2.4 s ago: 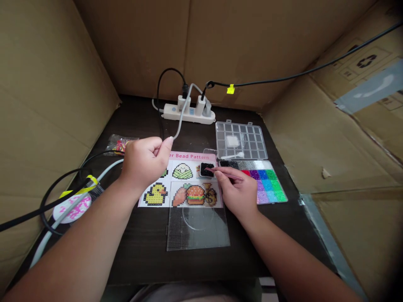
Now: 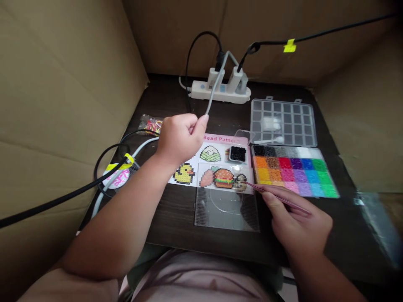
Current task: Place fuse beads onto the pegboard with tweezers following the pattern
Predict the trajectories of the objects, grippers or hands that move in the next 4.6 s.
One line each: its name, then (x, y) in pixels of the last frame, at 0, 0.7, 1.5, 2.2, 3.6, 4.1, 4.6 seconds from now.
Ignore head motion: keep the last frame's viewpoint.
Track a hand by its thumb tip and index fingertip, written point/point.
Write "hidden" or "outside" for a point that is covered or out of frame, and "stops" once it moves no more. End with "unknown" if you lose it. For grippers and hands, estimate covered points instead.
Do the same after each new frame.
left hand: (207, 118)/(186, 137) (208, 119)/(187, 139) (207, 119)/(186, 138) (207, 119)/(186, 138) (191, 121)/(180, 134) (196, 110)/(177, 130) (201, 106)/(184, 135)

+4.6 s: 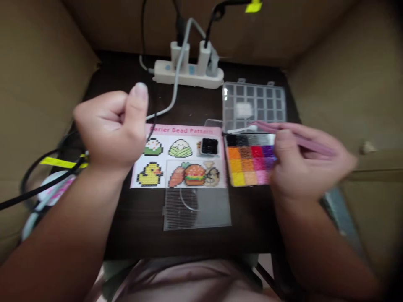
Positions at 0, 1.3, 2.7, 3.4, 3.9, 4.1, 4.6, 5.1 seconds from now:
pink tweezers: hidden (272, 142) (241, 148) (233, 147) (233, 147) (236, 145) (274, 157) (250, 189)
left hand: (146, 93)/(131, 133) (144, 95)/(118, 133) (146, 103)/(122, 135) (147, 102)/(124, 137) (147, 101)/(123, 137) (148, 102)/(123, 136) (146, 102)/(122, 136) (152, 106)/(133, 137)

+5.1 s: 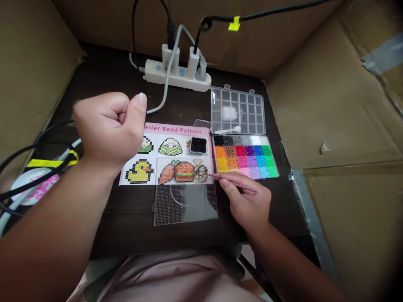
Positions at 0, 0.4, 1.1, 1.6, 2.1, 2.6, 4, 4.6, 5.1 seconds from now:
pink tweezers: (233, 182) (232, 182) (236, 181) (239, 133) (219, 148) (219, 147) (218, 146) (245, 145) (232, 182)
left hand: (143, 102)/(123, 132) (143, 101)/(123, 131) (143, 101)/(123, 132) (140, 99)/(115, 131) (138, 101)/(111, 130) (147, 107)/(129, 130) (147, 106)/(128, 130) (146, 106)/(125, 130) (149, 108)/(129, 131)
right hand: (222, 180)/(218, 176) (220, 182)/(215, 178) (226, 179)/(224, 173) (228, 131)/(226, 128) (209, 145)/(205, 144) (210, 145)/(208, 145) (208, 146)/(204, 145) (228, 143)/(225, 141) (221, 180)/(217, 177)

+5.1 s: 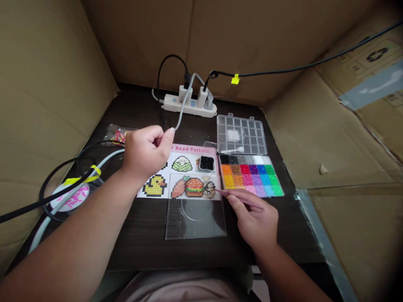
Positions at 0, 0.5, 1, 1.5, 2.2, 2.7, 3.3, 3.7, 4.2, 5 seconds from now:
pink tweezers: (239, 198) (237, 198) (241, 195) (227, 162) (225, 164) (227, 165) (226, 165) (232, 164) (243, 192) (238, 195)
right hand: (229, 195)/(225, 192) (228, 196)/(224, 193) (232, 192)/(229, 188) (219, 162)/(216, 160) (217, 163)/(215, 162) (219, 164)/(216, 162) (219, 163)/(215, 164) (223, 162)/(220, 162) (234, 192)/(232, 189) (229, 194)/(225, 191)

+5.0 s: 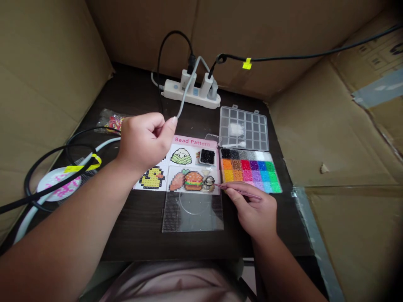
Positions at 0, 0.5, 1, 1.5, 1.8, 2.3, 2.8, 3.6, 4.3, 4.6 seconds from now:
pink tweezers: (239, 190) (240, 189) (236, 159) (228, 160) (227, 159) (229, 158) (229, 158) (239, 160) (231, 159) (231, 159)
right hand: (229, 189)/(226, 186) (230, 187)/(227, 184) (227, 158)/(224, 157) (221, 157)/(217, 155) (220, 157)/(216, 156) (222, 156)/(219, 154) (221, 156)/(218, 155) (230, 157)/(228, 156) (224, 157)/(221, 154) (223, 157)/(220, 155)

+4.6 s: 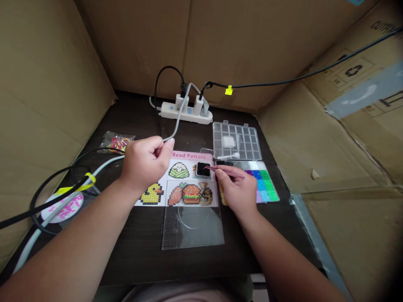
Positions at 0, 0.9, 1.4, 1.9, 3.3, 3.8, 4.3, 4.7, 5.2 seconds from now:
pink tweezers: (225, 171) (222, 169) (227, 169) (240, 200) (245, 177) (224, 175) stops
right hand: (217, 169)/(215, 168) (214, 168)/(212, 167) (218, 167)/(216, 166) (231, 198)/(228, 195) (230, 176)/(227, 172) (217, 174)/(214, 172) stops

